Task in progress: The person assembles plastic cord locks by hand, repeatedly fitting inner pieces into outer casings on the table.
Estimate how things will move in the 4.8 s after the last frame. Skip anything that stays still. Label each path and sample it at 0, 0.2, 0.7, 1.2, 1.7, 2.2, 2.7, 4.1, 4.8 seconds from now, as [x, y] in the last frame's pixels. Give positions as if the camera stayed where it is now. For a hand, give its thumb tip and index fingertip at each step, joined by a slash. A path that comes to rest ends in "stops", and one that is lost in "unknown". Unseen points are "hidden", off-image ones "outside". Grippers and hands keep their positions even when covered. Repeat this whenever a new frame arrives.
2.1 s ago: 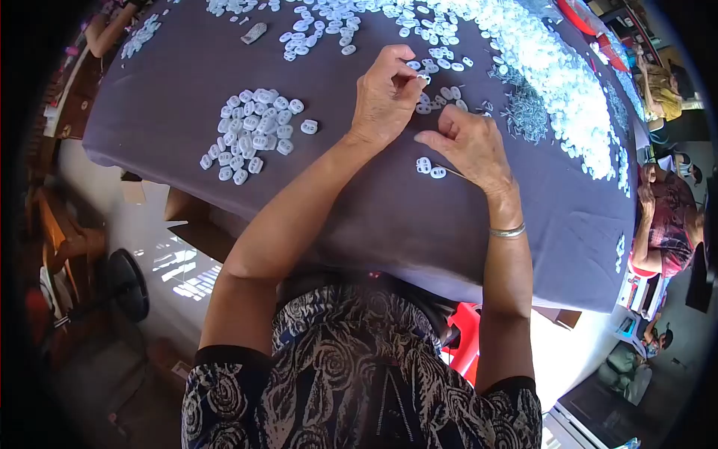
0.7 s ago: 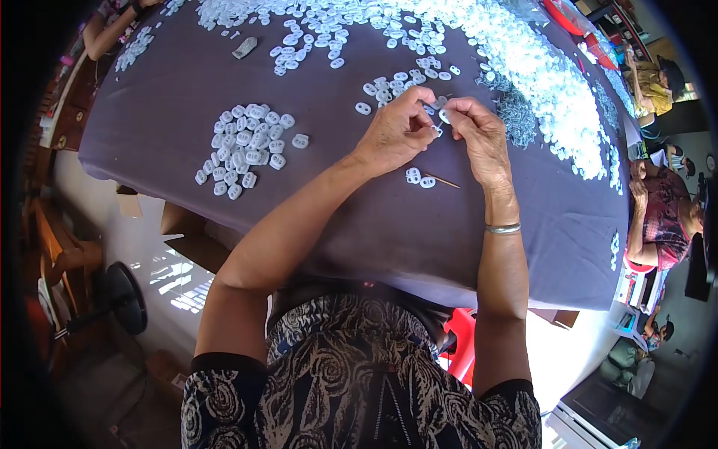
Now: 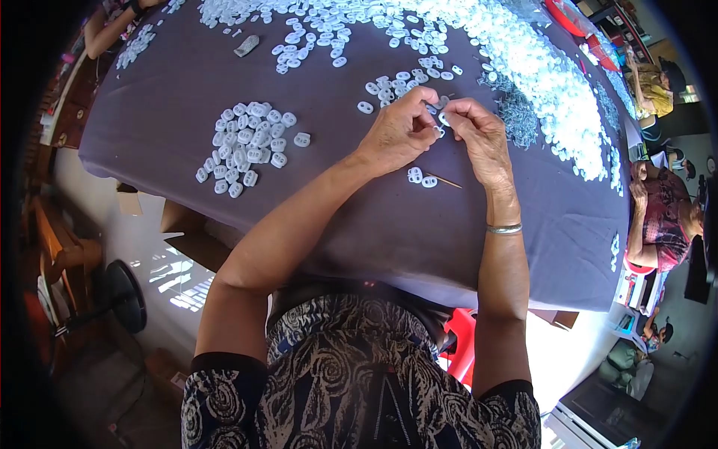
white oval cord lock base: [439, 131] [439, 131] [437, 124] [438, 124] [435, 121] [432, 118] [437, 126] [433, 122] [414, 124]
white two-hole cord lock cover: [444, 118] [440, 123] [439, 121] [441, 122] [437, 119] [434, 116] [437, 126] [434, 122] [414, 124]
left hand: [439, 133]/[437, 104] [438, 132]/[436, 102] [438, 127]/[435, 103] [433, 122]/[437, 106] [438, 123]/[435, 110] [429, 109]/[428, 106] [436, 118]/[436, 114] [421, 91]/[440, 98] [403, 89]/[441, 110]
right hand: [448, 116]/[445, 115] [445, 119]/[442, 118] [436, 132]/[438, 119] [435, 130]/[438, 116] [431, 130]/[433, 108] [419, 132]/[433, 106] [416, 133]/[442, 120] [417, 126]/[432, 113] [402, 127]/[413, 114]

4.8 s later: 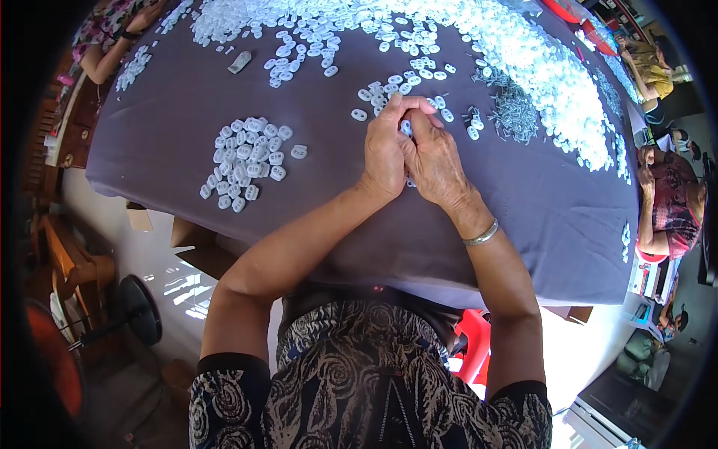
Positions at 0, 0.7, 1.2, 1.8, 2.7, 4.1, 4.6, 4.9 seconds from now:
white oval cord lock base: [406, 128] [401, 129] [402, 129] [406, 127] [412, 125] [430, 116] stops
white two-hole cord lock cover: [406, 128] [401, 129] [402, 129] [406, 127] [412, 125] [430, 116] stops
left hand: [390, 95]/[432, 112] [381, 96]/[423, 115] [385, 97]/[422, 111] [381, 97]/[419, 117] [389, 95]/[420, 99] [425, 115]/[426, 108] stops
right hand: [395, 132]/[406, 118] [389, 138]/[402, 122] [393, 136]/[400, 120] [402, 139]/[395, 110] [399, 131]/[411, 119] [420, 126]/[438, 119] stops

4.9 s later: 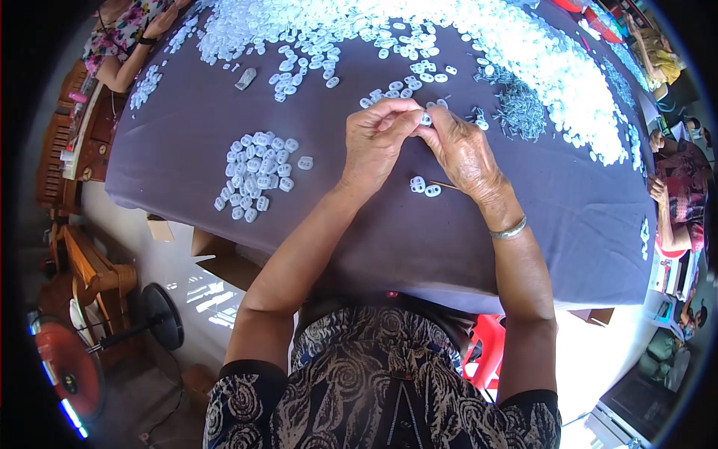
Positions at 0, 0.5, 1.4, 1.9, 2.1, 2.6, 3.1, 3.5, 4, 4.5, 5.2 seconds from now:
white oval cord lock base: [425, 119] [427, 113] [410, 112] [427, 122] [427, 122] [412, 110] [429, 114] [433, 122] [435, 134] [432, 114] [427, 110]
white two-hole cord lock cover: [425, 119] [428, 113] [411, 112] [428, 122] [428, 122] [413, 110] [430, 114] [434, 122] [437, 134] [433, 114] [428, 110]
left hand: [419, 116]/[423, 109] [419, 113]/[421, 102] [406, 106]/[406, 99] [425, 121]/[428, 113] [426, 120]/[430, 112] [407, 102]/[408, 96] [419, 106]/[422, 100] [429, 123]/[431, 114] [434, 135]/[437, 126] [424, 114]/[426, 104] [424, 119]/[426, 101]
right hand: [417, 130]/[436, 122] [422, 122]/[422, 130] [410, 120]/[412, 132] [428, 126]/[428, 136] [427, 125]/[428, 137] [413, 111]/[413, 125] [439, 112]/[438, 128] [442, 116]/[442, 132] [443, 128]/[445, 139] [442, 113]/[441, 128] [437, 115]/[433, 124]

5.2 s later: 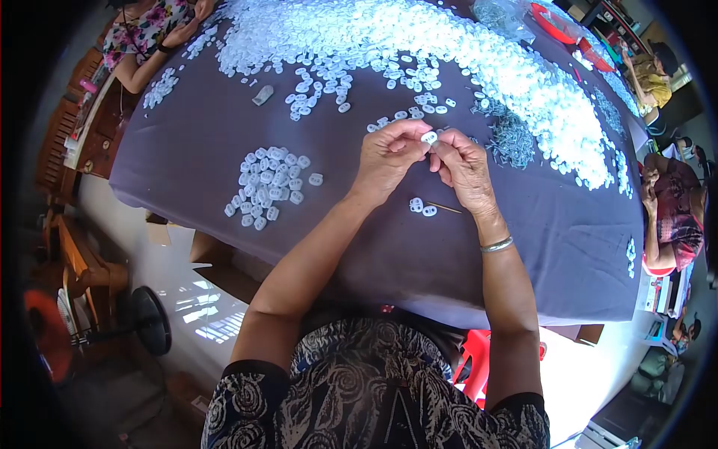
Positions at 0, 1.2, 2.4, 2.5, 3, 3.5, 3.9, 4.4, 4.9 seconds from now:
white oval cord lock base: hidden hidden [447, 146] [447, 146] [447, 146] [435, 153] [426, 159] [429, 147] [423, 146]
left hand: [426, 146]/[429, 130] [426, 152]/[427, 138] [424, 153]/[424, 142] [424, 155]/[425, 145] [405, 131]/[406, 127] [373, 114]/[376, 111] [394, 122]/[399, 119] [422, 151]/[427, 134] [420, 151]/[424, 132]
right hand: [437, 143]/[433, 151] [438, 141]/[436, 144] outside [403, 36]/[411, 45] [466, 162]/[465, 161] [432, 146]/[430, 141] [432, 158]/[434, 153] [434, 143]/[433, 140] [432, 146]/[430, 135]

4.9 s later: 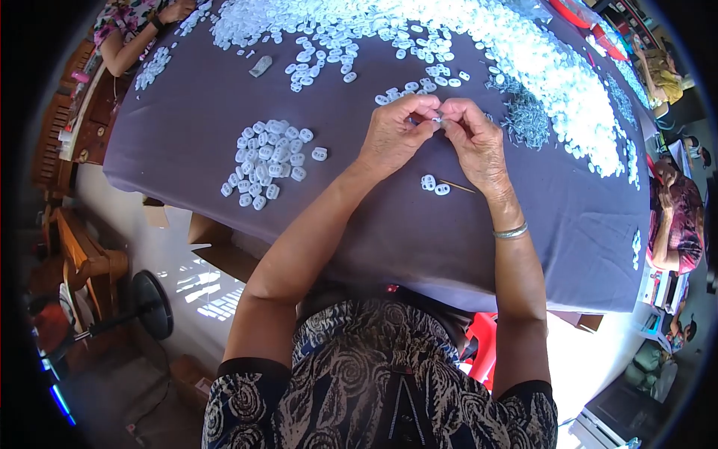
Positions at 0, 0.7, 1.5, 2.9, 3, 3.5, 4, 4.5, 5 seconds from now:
white oval cord lock base: [436, 120] [424, 114] [427, 115] [440, 132] [441, 135] [434, 124] [436, 125] stops
white two-hole cord lock cover: [486, 137] [486, 137] [460, 131] [437, 125] [441, 120] [453, 138] stops
small thin metal spring: hidden hidden hidden hidden hidden [455, 114] [442, 122] [463, 100] [460, 107]
left hand: [434, 125]/[439, 105] [424, 114]/[424, 93] [425, 116]/[424, 94] [435, 134]/[433, 102] [435, 135]/[434, 103] [431, 124]/[435, 120] [435, 126]/[439, 117] [433, 120]/[433, 106] [436, 121]/[434, 103]
right hand: [447, 121]/[446, 109] [486, 115]/[486, 109] [461, 133]/[467, 127] [443, 123]/[439, 117] [448, 119]/[445, 114] [456, 120]/[457, 120] [443, 125]/[443, 129] [472, 96]/[473, 91] [466, 103]/[464, 102]

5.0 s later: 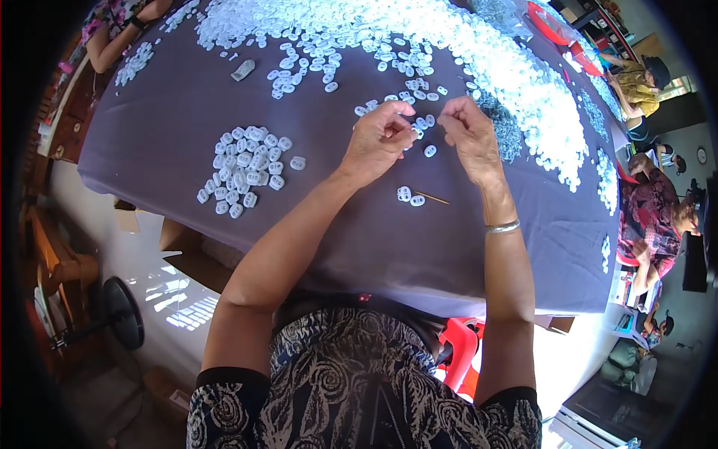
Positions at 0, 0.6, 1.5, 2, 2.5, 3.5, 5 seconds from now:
white oval cord lock base: [417, 134] [425, 143] [423, 145] [418, 137] [417, 137] [429, 155] [425, 144]
small thin metal spring: [439, 121] [424, 138] hidden hidden hidden hidden hidden
left hand: [415, 134]/[414, 116] [421, 144]/[423, 124] [419, 146]/[417, 123] [415, 138]/[413, 119] [414, 138]/[412, 118] [424, 155]/[426, 130] [420, 145]/[422, 125]
right hand: [444, 118]/[443, 117] [433, 133]/[428, 133] [424, 137]/[423, 139] [434, 150]/[434, 140] [434, 155]/[436, 148] [438, 137]/[433, 137] [420, 152]/[426, 138]

